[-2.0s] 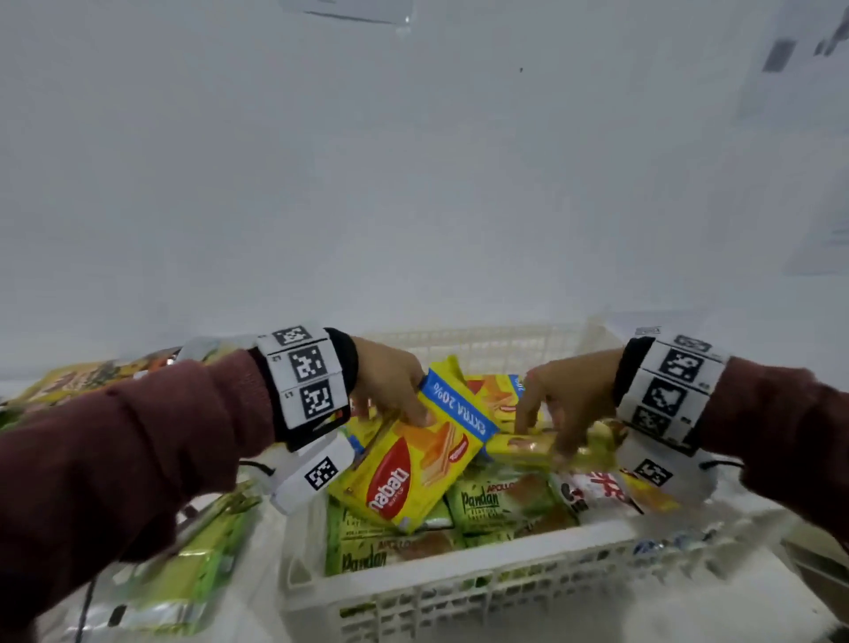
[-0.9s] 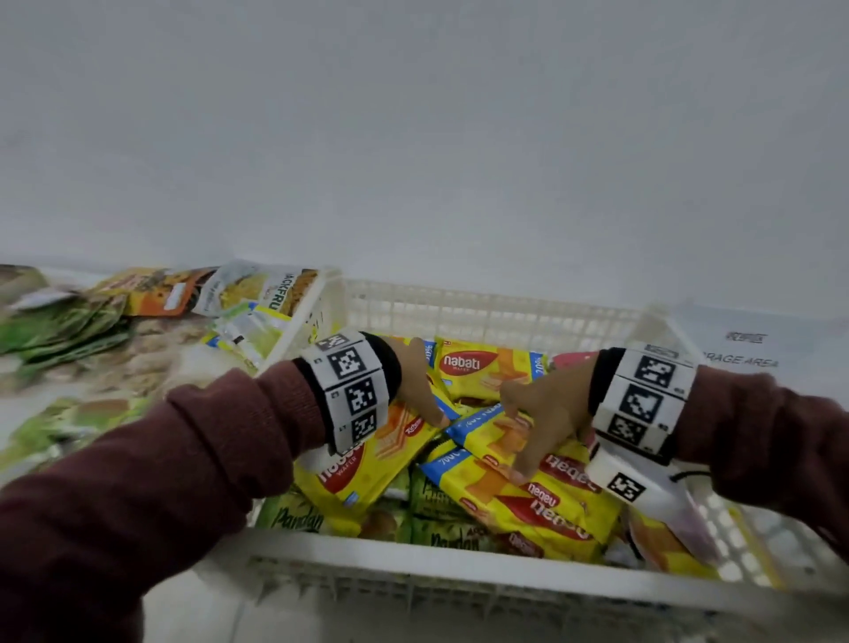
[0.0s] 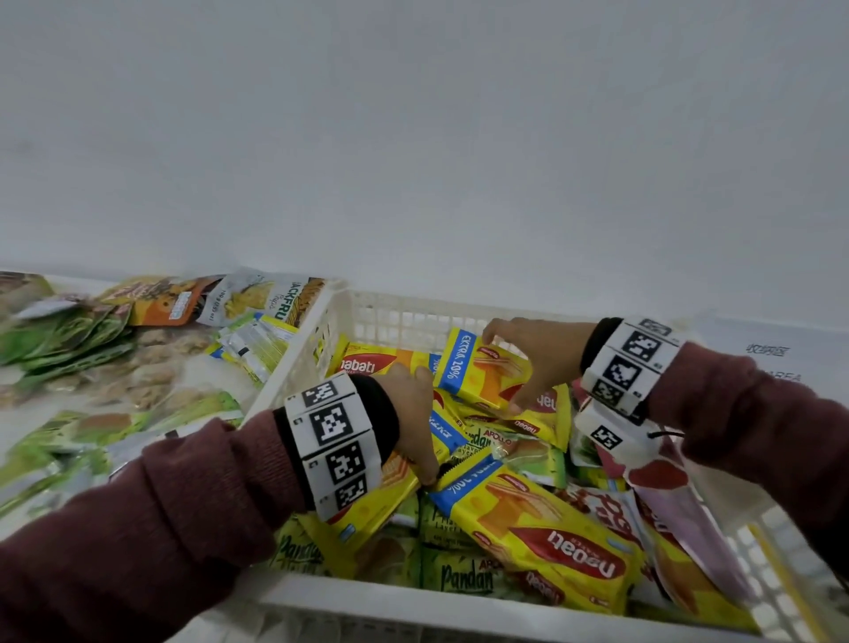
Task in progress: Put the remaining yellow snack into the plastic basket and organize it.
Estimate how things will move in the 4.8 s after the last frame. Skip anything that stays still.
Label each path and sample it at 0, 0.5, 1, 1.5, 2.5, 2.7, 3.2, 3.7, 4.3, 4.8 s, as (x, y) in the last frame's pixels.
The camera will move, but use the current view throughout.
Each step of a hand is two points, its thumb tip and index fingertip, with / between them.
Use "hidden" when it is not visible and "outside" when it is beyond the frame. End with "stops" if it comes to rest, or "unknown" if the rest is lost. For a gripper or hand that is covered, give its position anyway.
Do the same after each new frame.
yellow Nabati wafer pack: (391, 471) (392, 464) (395, 458) (396, 447) (436, 323) (409, 339) (409, 349) (418, 365) (408, 361) (412, 372)
yellow Nabati wafer pack: hidden hidden hidden hidden (388, 444) (388, 444) (388, 444) (388, 444) (400, 447) (374, 466)
yellow Nabati wafer pack: (504, 384) (505, 390) (529, 441) (515, 443) (499, 383) (506, 381) stops
left hand: (437, 478)/(421, 377) (439, 479)/(423, 386) (437, 468)/(421, 372) (437, 458)/(419, 362) (438, 366)/(458, 256) (413, 370)/(462, 292) (414, 388)/(456, 314) (417, 394)/(428, 338) (417, 479)/(439, 387) (426, 405)/(457, 338)
right hand: (507, 411)/(483, 344) (482, 403)/(449, 327) (579, 431)/(465, 381) (535, 437)/(449, 405) (486, 409)/(487, 362) (507, 421)/(492, 367) (516, 418)/(496, 365) (516, 421)/(497, 367) (517, 421)/(495, 366) (521, 425)/(493, 361)

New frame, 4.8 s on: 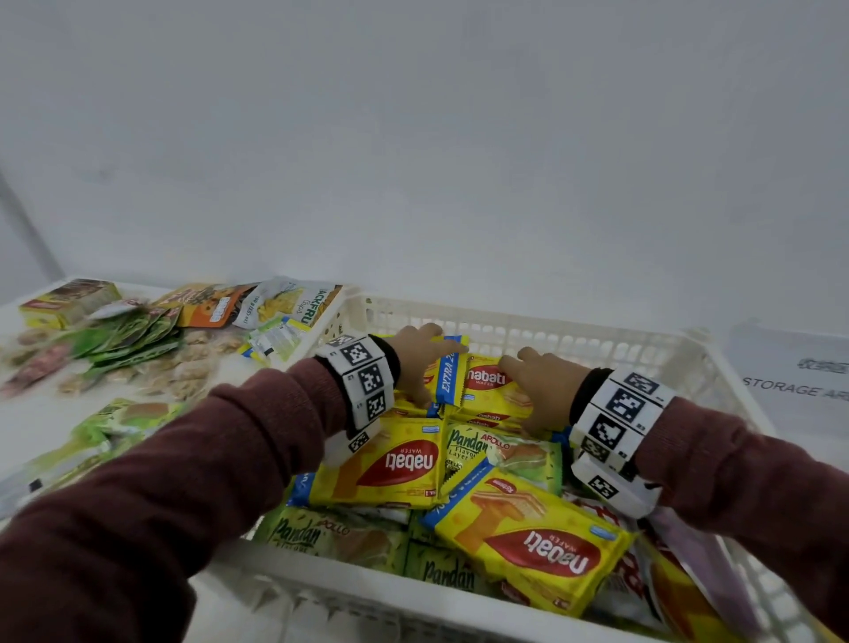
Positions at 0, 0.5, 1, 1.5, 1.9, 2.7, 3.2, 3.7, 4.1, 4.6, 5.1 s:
yellow Nabati wafer pack: (414, 374) (418, 384) (412, 383) (393, 385) (360, 364) stops
yellow Nabati wafer pack: (375, 463) (375, 463) (375, 463) (375, 463) (386, 459) (399, 421) (417, 323) (409, 336) (410, 333) (409, 335) (404, 344)
yellow Nabati wafer pack: (507, 390) (505, 390) (504, 391) (508, 398) (473, 388) (473, 388) (473, 388) (473, 388) (473, 388) hidden hidden
yellow Nabati wafer pack: (531, 533) (531, 533) (531, 533) (531, 533) (531, 536) (526, 513) (533, 354) (529, 358) (526, 357) (518, 382) (514, 377)
left hand: (428, 407)/(463, 343) (416, 404)/(448, 352) (398, 396)/(450, 350) (433, 402)/(443, 371) (397, 458)/(431, 409) (400, 408)/(430, 363) (404, 298)/(390, 263) (385, 313)/(374, 276) (384, 311)/(389, 258) (385, 311)/(404, 278) (392, 360)/(388, 298)
right hand: (522, 431)/(498, 367) (518, 428)/(494, 364) (507, 427)/(486, 366) (504, 398)/(484, 360) (495, 508)/(496, 453) (510, 482)/(453, 408) (555, 332)/(564, 292) (555, 360)/(556, 284) (550, 348)/(548, 316) (525, 397)/(544, 355) (516, 416)/(493, 356)

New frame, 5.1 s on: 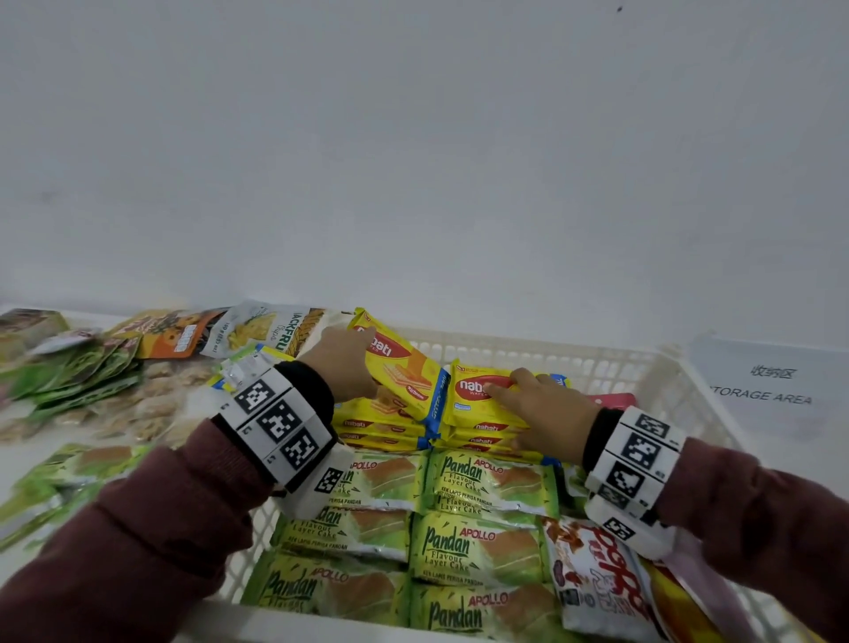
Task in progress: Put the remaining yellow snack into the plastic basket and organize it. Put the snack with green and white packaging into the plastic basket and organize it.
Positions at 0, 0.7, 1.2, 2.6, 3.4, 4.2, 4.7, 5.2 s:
yellow Nabati wafer pack: (391, 371) (387, 394) stops
yellow Nabati wafer pack: (504, 400) (507, 400) (497, 402) (499, 425) hidden hidden hidden hidden
bunch of green snack packets: (80, 374) (80, 374) (80, 374) (80, 374) (80, 374) (85, 365) (97, 369) (86, 364)
left hand: (381, 389)/(373, 325) (412, 434)/(432, 366) (380, 431)/(425, 361) (364, 376)/(375, 316) outside (54, 382)/(54, 356) (61, 402)/(83, 357) (60, 378)/(89, 341)
right hand: (508, 439)/(481, 379) (501, 440)/(481, 378) (495, 446)/(474, 384) (445, 483)/(410, 411) outside (105, 357)/(119, 352) (71, 359)/(115, 356) (63, 370)/(56, 368)

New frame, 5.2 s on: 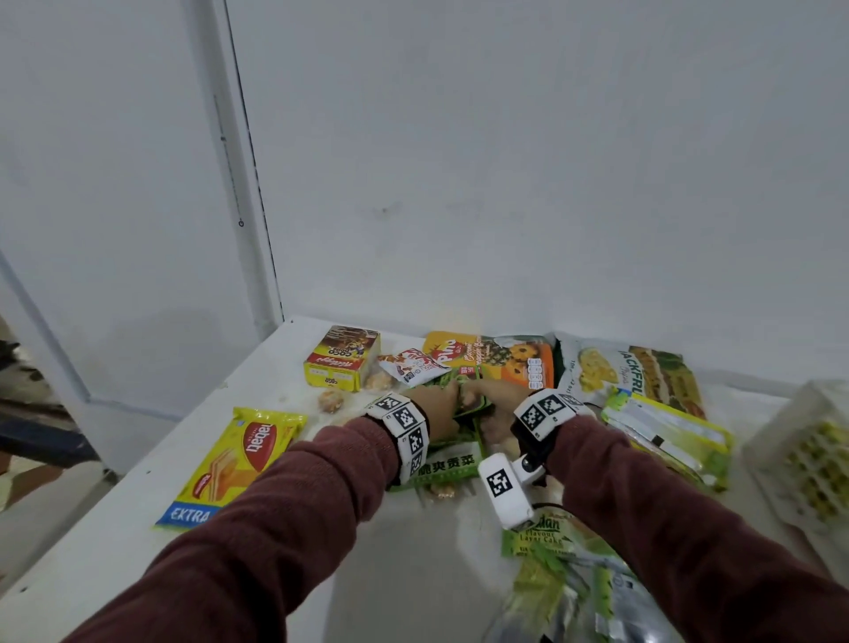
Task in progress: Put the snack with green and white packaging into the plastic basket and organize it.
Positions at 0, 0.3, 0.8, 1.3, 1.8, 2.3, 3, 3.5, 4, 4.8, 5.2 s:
green and white vegetable snack packet: (444, 451) (444, 451) (498, 415) (434, 372) (414, 398) (546, 379) outside outside outside outside outside
bunch of green snack packets: (467, 400) (458, 390) (441, 350) (349, 322) (340, 342) (467, 275) outside outside outside stops
white and red Popo snack packet: (413, 366) (413, 366) (410, 361) (408, 356) (406, 351) (551, 309) outside outside outside outside outside
left hand: (452, 415)/(456, 373) (448, 394)/(442, 380) (432, 358)/(433, 339) (334, 334)/(344, 328) (326, 347)/(336, 341) (474, 292)/(496, 281) outside outside outside outside outside
right hand: (467, 409)/(466, 408) (437, 410)/(438, 409) (511, 381)/(519, 374) (434, 349)/(447, 354) (419, 368)/(423, 364) (562, 337)/(563, 327) outside outside outside outside outside

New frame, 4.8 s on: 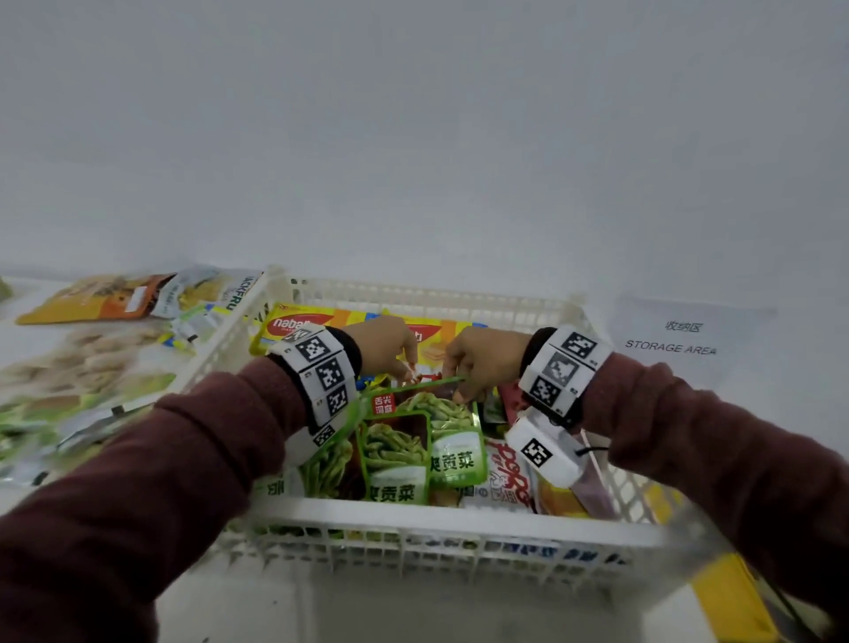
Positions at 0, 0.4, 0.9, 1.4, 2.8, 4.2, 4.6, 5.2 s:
green and white vegetable snack packet: (444, 431) (508, 358) (521, 387) (517, 369) (521, 406) stops
white and red Popo snack packet: (420, 358) (424, 349) (435, 341) (429, 343) (431, 342) (563, 439) (553, 442) (551, 448)
white and red Popo snack packet: (504, 473) (504, 473) (504, 473) (504, 473) (525, 348) (518, 352) stops
left hand: (413, 373)/(411, 362) (406, 325)/(403, 320) (410, 307)/(419, 296) (408, 311)/(418, 302) (414, 306)/(420, 298) (552, 414)/(570, 396) (435, 405)/(445, 388) (405, 441)/(404, 419)
right hand: (455, 398)/(449, 384) (535, 309)/(526, 302) (559, 354)/(564, 363) (557, 354)/(570, 346) (533, 324)/(525, 304) (599, 380)/(610, 335) (596, 385)/(613, 345) (526, 394)/(520, 372)

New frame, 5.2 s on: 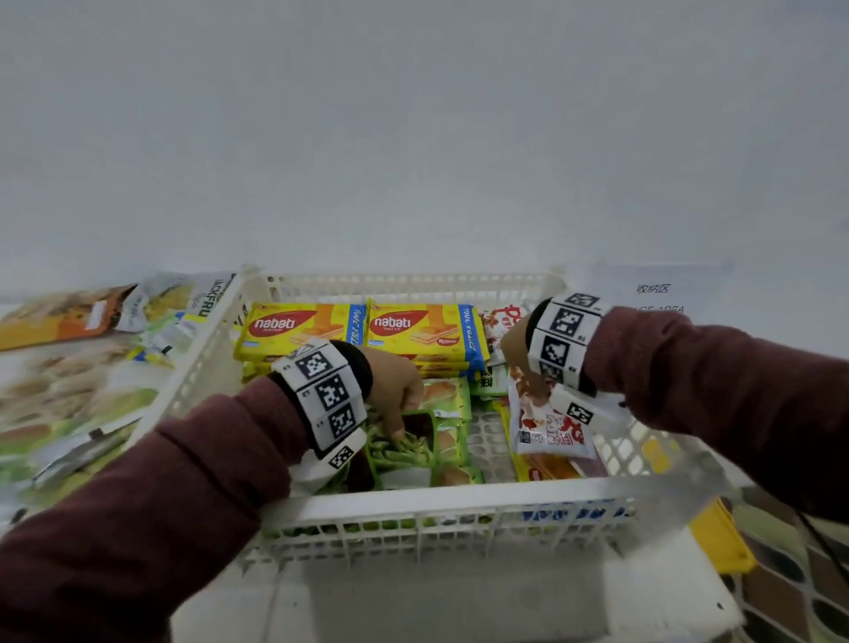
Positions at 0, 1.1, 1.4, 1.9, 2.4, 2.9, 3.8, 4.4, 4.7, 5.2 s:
green and white vegetable snack packet: (401, 453) (530, 443) (531, 420) (543, 446) (532, 445) (529, 445) (529, 445) (529, 445) (529, 445) hidden
green and white vegetable snack packet: hidden hidden hidden hidden hidden (318, 463) (328, 467) (323, 452) (431, 387) (557, 440)
white and red Popo snack packet: (548, 416) (573, 320) (575, 321) (561, 304) (550, 324) (522, 339) (525, 326) (519, 326) stops
left hand: (406, 427)/(404, 406) (537, 438)/(514, 393) (524, 408)/(523, 356) (568, 416)/(548, 413) (531, 456)/(535, 389) (348, 430)/(372, 411) (351, 465)/(377, 456) (359, 426)/(367, 414) (445, 348)/(451, 337) (556, 403)/(558, 385)
right hand: (520, 367)/(511, 347) (569, 311)/(566, 293) (569, 310)/(567, 289) (559, 293)/(557, 272) (551, 312)/(551, 294) (516, 328)/(514, 313) (509, 283)/(515, 280) (514, 300)/(510, 291) (569, 306)/(580, 277) (591, 353)/(598, 309)

